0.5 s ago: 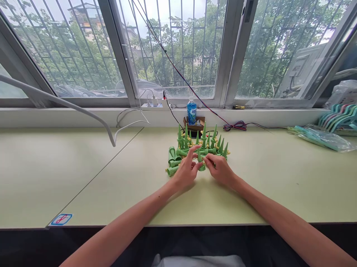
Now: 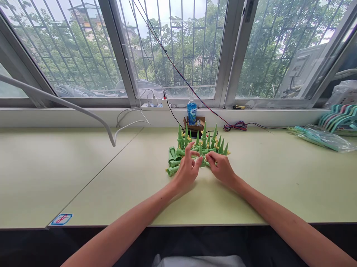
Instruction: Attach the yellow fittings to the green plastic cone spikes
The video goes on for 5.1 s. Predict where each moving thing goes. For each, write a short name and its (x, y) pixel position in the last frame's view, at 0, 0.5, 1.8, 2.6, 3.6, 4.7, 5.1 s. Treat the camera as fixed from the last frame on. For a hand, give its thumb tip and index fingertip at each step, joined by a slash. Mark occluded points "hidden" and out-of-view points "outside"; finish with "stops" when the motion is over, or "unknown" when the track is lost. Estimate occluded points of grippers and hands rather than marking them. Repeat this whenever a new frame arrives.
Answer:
left hand: (202, 158)/(197, 144) (198, 152)/(198, 159) (205, 162)/(200, 152) (203, 165)/(201, 151) (200, 162)/(203, 151) (196, 163)/(199, 156) (197, 150)/(197, 163)

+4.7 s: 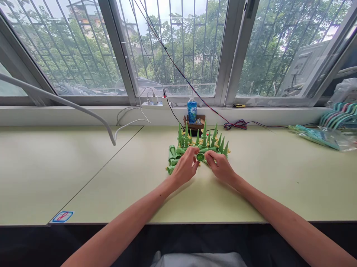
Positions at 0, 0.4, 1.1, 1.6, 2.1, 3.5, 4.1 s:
left hand: (197, 161)/(200, 154) (197, 148)/(197, 161) (204, 156)/(203, 163) (205, 161)/(201, 162) (204, 161)/(204, 159) (202, 154)/(203, 167) (206, 162)/(200, 165)

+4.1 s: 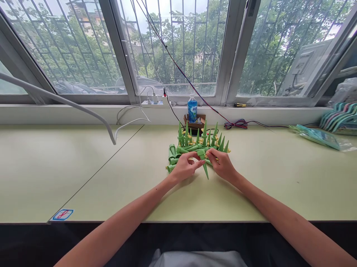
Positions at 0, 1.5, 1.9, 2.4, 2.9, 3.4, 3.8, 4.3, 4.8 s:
green plastic cone spike: (204, 162) (203, 156) (203, 158) (203, 155) (202, 157) (202, 155) stops
left hand: (207, 161)/(200, 164) (200, 158)/(203, 154) (198, 159)/(203, 155) (198, 149)/(197, 157) (204, 153)/(205, 161) (207, 160)/(203, 156) (207, 163)/(206, 156) (205, 161)/(207, 155) (204, 154)/(200, 157)

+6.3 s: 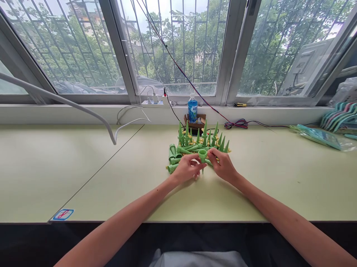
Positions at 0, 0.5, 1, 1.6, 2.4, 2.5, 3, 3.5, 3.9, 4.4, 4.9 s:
left hand: (209, 165)/(199, 168) (208, 160)/(200, 161) (198, 148)/(206, 166) (199, 150)/(207, 165) (207, 162)/(209, 155) (207, 163)/(209, 154) (204, 159)/(205, 153) (201, 151)/(206, 168) (205, 155)/(206, 165) (209, 164)/(201, 165) (206, 160)/(206, 154)

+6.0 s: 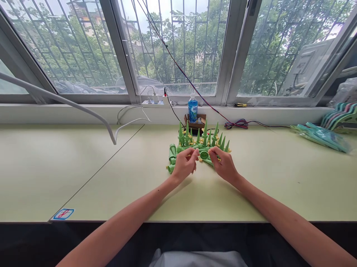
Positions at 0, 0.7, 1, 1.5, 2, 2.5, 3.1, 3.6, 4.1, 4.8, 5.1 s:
left hand: (200, 150)/(199, 158) (205, 156)/(202, 164) (207, 159)/(200, 166) (207, 162)/(206, 159) (206, 158)/(205, 155) (201, 149)/(204, 167) (205, 154)/(206, 165) (209, 162)/(202, 165) (208, 162)/(201, 164) (207, 161)/(205, 161) (203, 160)/(206, 157)

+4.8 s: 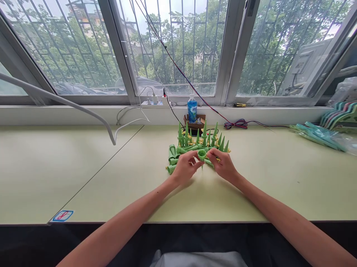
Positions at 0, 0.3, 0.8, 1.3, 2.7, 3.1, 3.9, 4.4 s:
left hand: (206, 161)/(204, 161) (203, 161)/(205, 157) (198, 160)/(205, 157) (199, 149)/(199, 160) (206, 158)/(200, 167) (207, 163)/(198, 167) (204, 162)/(206, 157) (202, 157)/(202, 162)

